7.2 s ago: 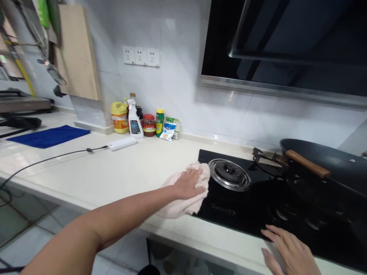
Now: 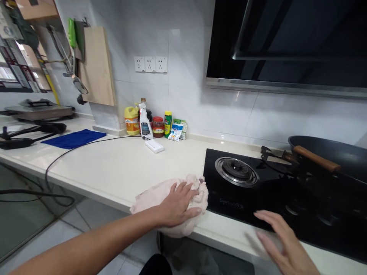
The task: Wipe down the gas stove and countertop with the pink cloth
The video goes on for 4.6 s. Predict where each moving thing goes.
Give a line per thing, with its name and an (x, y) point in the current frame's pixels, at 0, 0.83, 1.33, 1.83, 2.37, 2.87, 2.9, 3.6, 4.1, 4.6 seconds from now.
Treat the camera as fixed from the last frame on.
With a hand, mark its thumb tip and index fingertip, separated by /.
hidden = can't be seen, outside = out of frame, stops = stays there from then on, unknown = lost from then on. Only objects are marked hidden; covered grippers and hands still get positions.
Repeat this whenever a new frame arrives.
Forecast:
pink cloth: (172, 205) (199, 159) (206, 156) (213, 154) (232, 206) (215, 188) (213, 184) (218, 154) (238, 155) (259, 171)
left hand: (202, 210)/(199, 193) (154, 183)/(155, 183) (155, 186)/(155, 183) (156, 183)/(155, 182) (156, 185)/(155, 182) (156, 185)/(156, 182) (156, 185)/(155, 182) (154, 183)/(154, 180) stops
right hand: (258, 235)/(252, 217) (206, 154)/(201, 147) unknown

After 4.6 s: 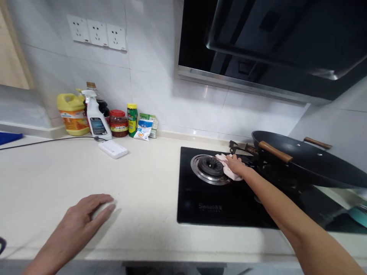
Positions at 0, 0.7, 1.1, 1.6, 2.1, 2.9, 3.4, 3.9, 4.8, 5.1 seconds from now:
pink cloth: (230, 167) (223, 197) (191, 176) (183, 201) (229, 241) (220, 210) (228, 182) (232, 167) (202, 189) (184, 203)
right hand: (226, 161)/(226, 160) (215, 182)/(216, 182) (186, 164)/(191, 164) (166, 210)/(170, 189) (234, 225)/(227, 212) (213, 208)/(213, 188) unknown

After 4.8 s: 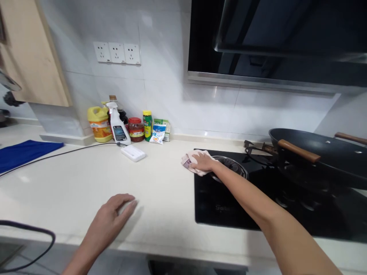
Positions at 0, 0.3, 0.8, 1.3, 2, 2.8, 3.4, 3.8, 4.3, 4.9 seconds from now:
pink cloth: (218, 190) (201, 203) (265, 223) (188, 216) (176, 152) (112, 187) (133, 237) (208, 253) (284, 252) (209, 247)
left hand: (136, 203)/(134, 202) (138, 205)/(137, 203) (139, 206)/(137, 203) (135, 206)/(138, 203) (128, 210)/(132, 202) (89, 216)/(96, 209) (146, 241)/(146, 212) (185, 252)/(188, 221) (174, 223)/(172, 206) (167, 215)/(167, 203)

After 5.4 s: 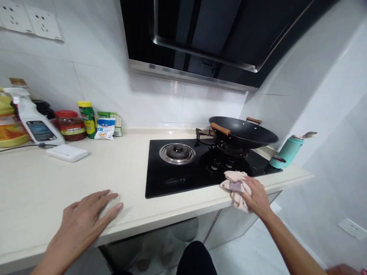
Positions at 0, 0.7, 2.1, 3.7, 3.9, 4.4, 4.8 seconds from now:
pink cloth: (238, 189) (200, 188) (199, 154) hidden (230, 159) (221, 160) (218, 159)
right hand: (240, 189)/(239, 181) (197, 185)/(196, 179) (190, 155)/(191, 151) unknown

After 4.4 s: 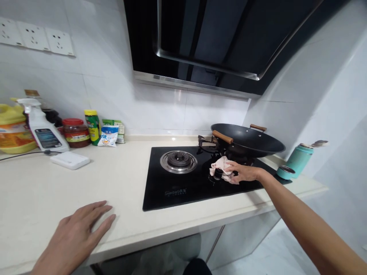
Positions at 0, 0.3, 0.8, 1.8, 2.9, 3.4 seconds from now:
pink cloth: (224, 170) (221, 168) (208, 159) (204, 189) (241, 208) (299, 247)
right hand: (231, 180)/(224, 173) (225, 176)/(219, 170) (196, 159)/(199, 156) (200, 201)/(195, 185) (234, 200)/(226, 189) (296, 222)/(281, 206)

